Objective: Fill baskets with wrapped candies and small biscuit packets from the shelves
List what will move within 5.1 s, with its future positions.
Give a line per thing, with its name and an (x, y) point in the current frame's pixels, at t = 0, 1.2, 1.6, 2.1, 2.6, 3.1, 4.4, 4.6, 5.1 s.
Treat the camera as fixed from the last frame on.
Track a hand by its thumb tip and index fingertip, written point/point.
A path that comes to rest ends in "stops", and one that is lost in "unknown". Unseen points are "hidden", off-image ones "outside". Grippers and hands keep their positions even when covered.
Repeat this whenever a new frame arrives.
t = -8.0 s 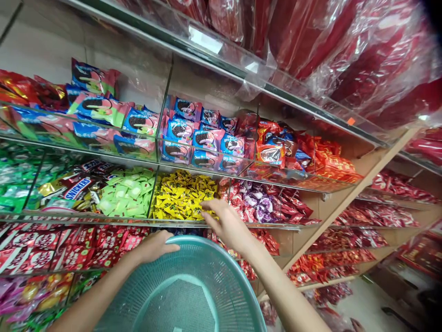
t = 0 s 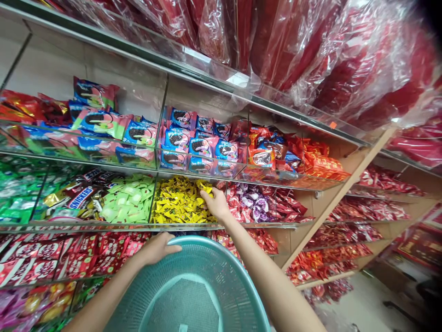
teal plastic basket: (185, 293) (189, 313) (189, 312) (199, 310) (189, 299) (184, 301) (184, 301) (185, 299) (183, 310)
left hand: (181, 247)/(174, 251) (181, 271)/(171, 276) (179, 279)/(171, 283) (187, 257)/(173, 265) (178, 257)/(165, 265) (177, 252)/(167, 257) stops

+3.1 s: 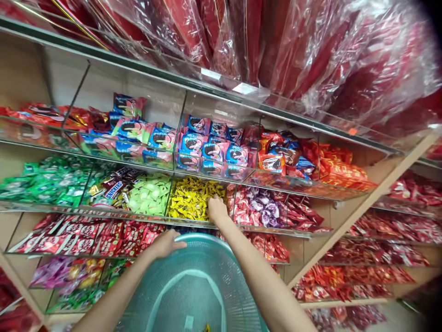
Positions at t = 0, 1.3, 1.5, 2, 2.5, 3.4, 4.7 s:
teal plastic basket: (191, 291) (192, 291) (193, 291) (190, 299) (189, 314) (186, 319) (194, 280)
right hand: (210, 208)/(208, 205) (213, 289)/(200, 272) (203, 222)/(202, 207) (202, 212)/(201, 203) (208, 199)/(211, 198) outside (206, 208)/(205, 200)

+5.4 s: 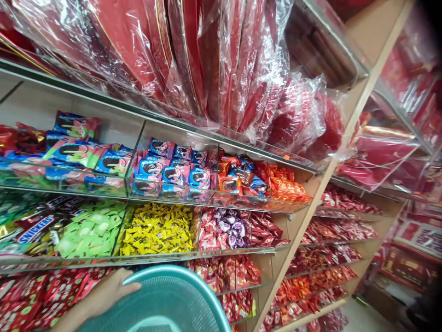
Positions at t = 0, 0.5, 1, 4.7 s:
teal plastic basket: (157, 310) (151, 330) outside (150, 323)
left hand: (139, 283)/(134, 288) (141, 285)/(131, 291) (139, 291)/(130, 296) (141, 289)/(128, 299)

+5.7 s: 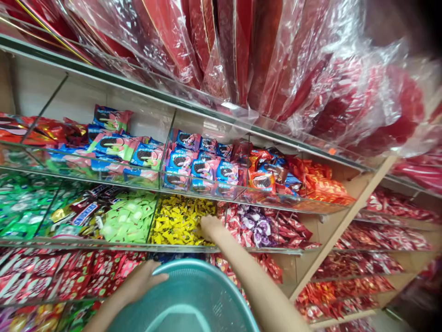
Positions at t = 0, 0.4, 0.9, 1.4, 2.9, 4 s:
teal plastic basket: (181, 307) (182, 305) (185, 297) (184, 309) outside outside
right hand: (199, 235)/(199, 227) (202, 234)/(199, 228) (205, 230)/(198, 228) (205, 222)/(198, 222) (211, 241)/(200, 240) outside

